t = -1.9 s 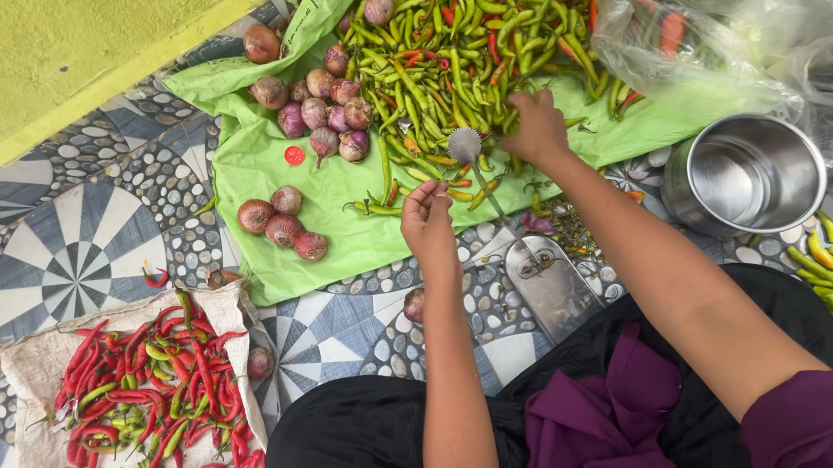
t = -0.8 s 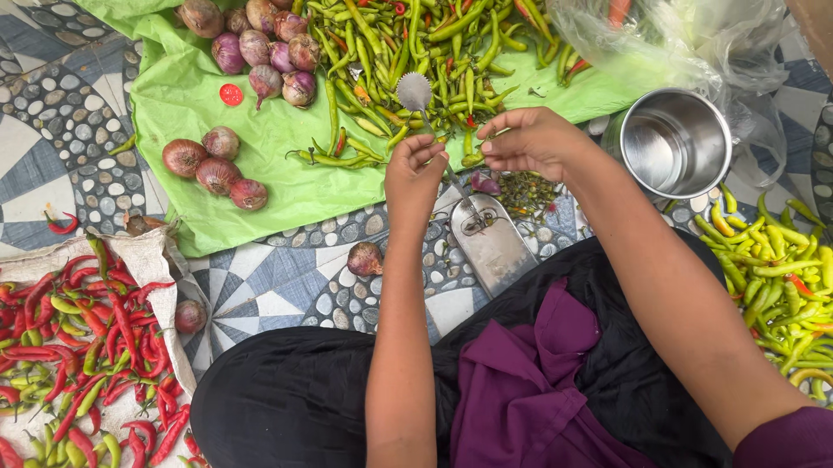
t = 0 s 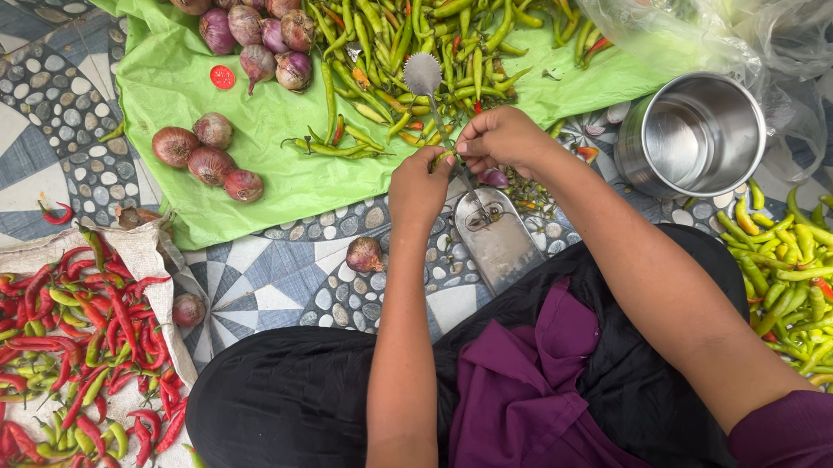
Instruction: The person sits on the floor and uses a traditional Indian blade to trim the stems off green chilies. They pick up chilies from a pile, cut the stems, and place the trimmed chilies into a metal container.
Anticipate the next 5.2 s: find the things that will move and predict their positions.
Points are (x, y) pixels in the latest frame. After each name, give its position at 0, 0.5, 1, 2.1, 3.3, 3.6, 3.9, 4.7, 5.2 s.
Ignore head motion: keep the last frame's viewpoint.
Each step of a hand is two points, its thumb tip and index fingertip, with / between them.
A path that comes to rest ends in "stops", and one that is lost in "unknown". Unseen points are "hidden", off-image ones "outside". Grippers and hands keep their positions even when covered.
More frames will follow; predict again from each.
bunch of green chilies: (445, 159) (429, 159) (412, 159) (449, 166) (426, 161) (447, 163) (439, 165) (460, 179) (436, 177)
left hand: (451, 159)/(444, 156) (459, 179)/(445, 190) (423, 153)/(409, 176) (463, 166)/(456, 153) (441, 163)/(423, 147) (462, 154)/(461, 127) (454, 166)/(447, 153) (447, 183)/(452, 180) (427, 188)/(426, 186)
right hand: (459, 147)/(460, 150) (472, 171)/(473, 171) (487, 122)/(497, 101) (479, 145)/(479, 147) (475, 150)/(497, 139) (485, 151)/(483, 158) (455, 153)/(459, 157) (473, 173)/(473, 173) (495, 160)/(504, 152)

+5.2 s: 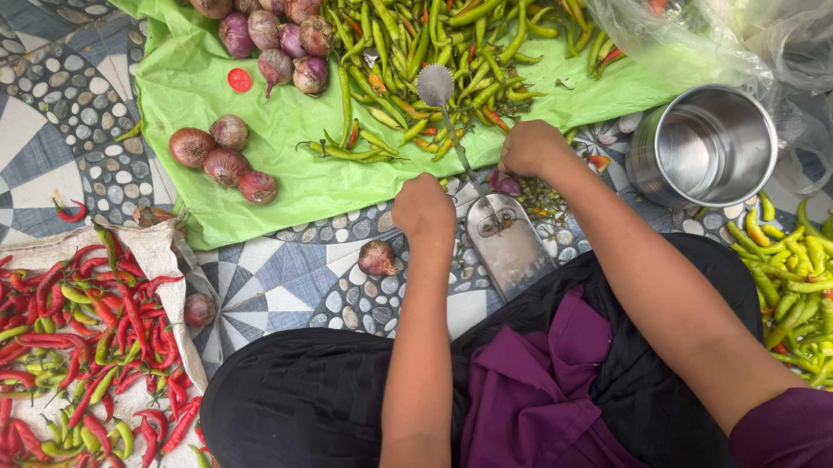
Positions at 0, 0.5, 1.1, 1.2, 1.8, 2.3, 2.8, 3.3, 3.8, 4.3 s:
bunch of green chilies: (444, 183) (445, 160) (457, 168) (457, 171) (451, 180) (437, 160) (444, 162) (451, 162) (445, 157) (456, 163)
left hand: (435, 194)/(434, 192) (472, 150)/(459, 167) (480, 172)/(476, 163) (477, 177)/(471, 163) (439, 189)/(440, 180) (467, 165)/(443, 160) (471, 155)/(470, 158) (472, 164)/(461, 154) (459, 158)/(447, 148) (456, 180)/(450, 165)
right hand: (502, 167)/(511, 160) (503, 157)/(517, 153) (483, 148)/(479, 152) (480, 153)/(473, 154) (481, 175)/(479, 176) (478, 135)/(489, 130) (478, 187)/(490, 185) (482, 159)/(475, 157) (471, 153)/(471, 148) (479, 164)/(476, 160)

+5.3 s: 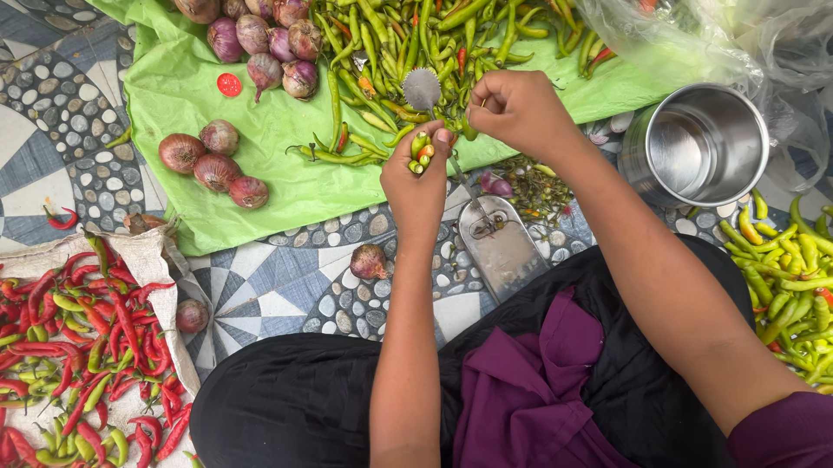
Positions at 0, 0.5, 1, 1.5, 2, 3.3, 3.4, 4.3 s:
bunch of green chilies: (420, 152) (434, 162) (437, 163) (441, 175) (444, 168) (447, 167) (438, 183) (444, 169)
left hand: (446, 131)/(442, 126) (455, 150)/(442, 163) (450, 165)/(440, 155) (443, 185)/(432, 178) (458, 171)/(437, 171) (452, 179)/(442, 167) (443, 189)/(434, 180) (473, 175)/(460, 162)
right hand: (475, 116)/(478, 113) (450, 148)/(462, 153) (452, 146)/(459, 155) (462, 165)/(467, 170) (490, 106)/(506, 100) (466, 164)/(468, 162) (494, 177)/(500, 175) (495, 141)/(491, 143)

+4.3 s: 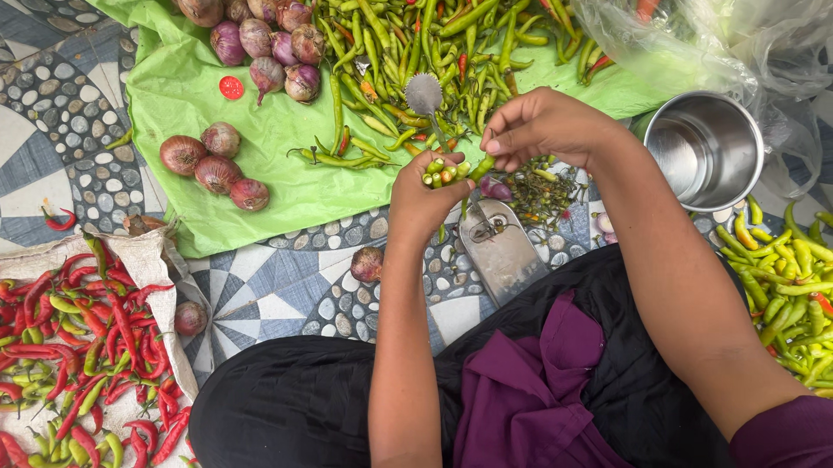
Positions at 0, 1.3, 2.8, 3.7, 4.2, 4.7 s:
bunch of green chilies: (444, 173) (418, 171) (427, 168) (417, 158) (422, 164) (434, 167)
left hand: (472, 179)/(459, 166) (436, 185)/(414, 170) (445, 184)/(429, 158) (448, 160)/(434, 136) (450, 171)/(440, 166) (455, 175)/(438, 171)
right hand: (494, 146)/(491, 148) (466, 150)/(457, 133) (510, 162)/(522, 149) (524, 165)/(527, 171) (457, 157)/(452, 156) (461, 161)/(463, 163)

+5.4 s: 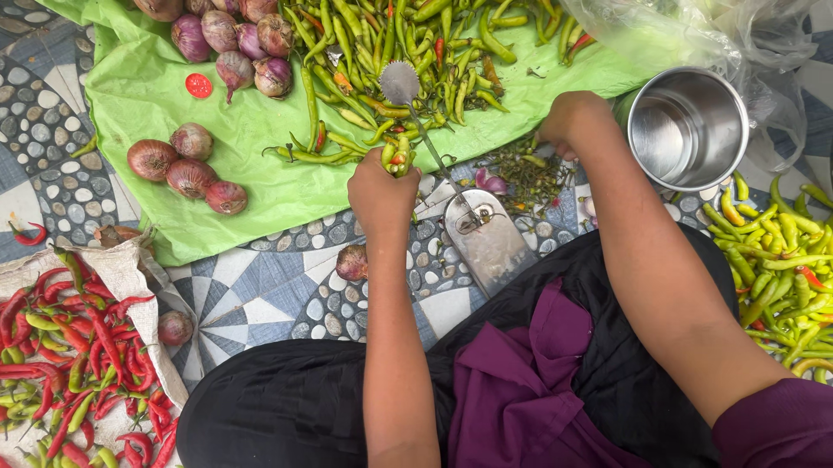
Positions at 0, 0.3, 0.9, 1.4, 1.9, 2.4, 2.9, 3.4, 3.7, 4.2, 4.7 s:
bunch of green chilies: (396, 155) (394, 153) (406, 151) (412, 156) (416, 155) (414, 151) (419, 156) (403, 154) (402, 155) (415, 159) (401, 151)
left hand: (420, 167)/(397, 157) (417, 154)/(395, 154) (435, 156)/(424, 147) (433, 158)/(427, 145) (446, 164)/(434, 145) (442, 148)/(433, 139) (449, 170)/(417, 155) (435, 160)/(412, 143) (431, 161)/(408, 141) (427, 170)/(402, 149) (421, 162)/(400, 143)
right hand: (538, 140)/(553, 149) (536, 141)/(553, 145) (506, 171)/(507, 150) (445, 153)/(448, 152) (492, 109)/(511, 95) (454, 158)/(462, 165) (439, 141)/(435, 139) (442, 141)/(435, 140) (440, 135)/(436, 132) (442, 150)/(440, 150) (483, 134)/(515, 140)

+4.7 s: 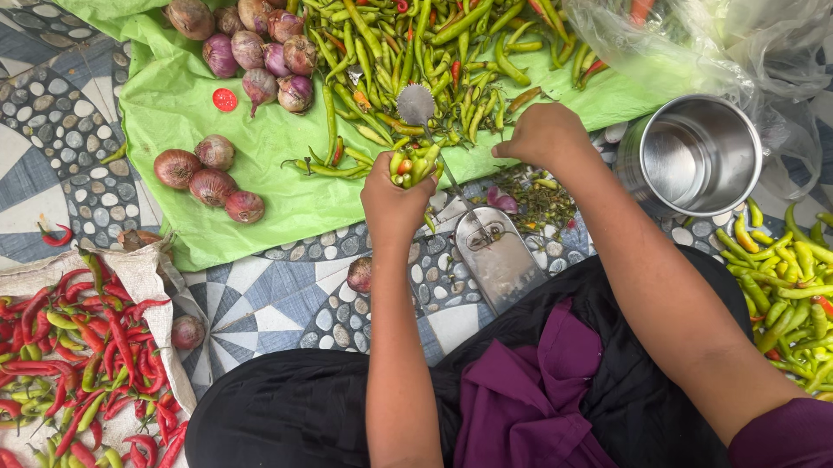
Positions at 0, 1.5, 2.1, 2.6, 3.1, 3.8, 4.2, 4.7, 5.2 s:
bunch of green chilies: (414, 166) (421, 167) (419, 164) (419, 158) (421, 164) (425, 164) (426, 174) (422, 187) (409, 172)
left hand: (433, 178)/(414, 159) (442, 178)/(420, 160) (440, 175)/(415, 159) (447, 159)/(429, 139) (445, 176)/(435, 164) (444, 173)/(428, 169) (441, 183)/(431, 180) (438, 202)/(411, 193) (427, 185)/(401, 167)
right hand: (495, 152)/(527, 159) (457, 147)/(453, 145) (486, 146)/(499, 131) (484, 144)/(505, 157) (460, 160)/(466, 175) (466, 156)/(467, 160) (459, 166)/(463, 167) (487, 186)/(500, 178) (490, 129)/(475, 107)

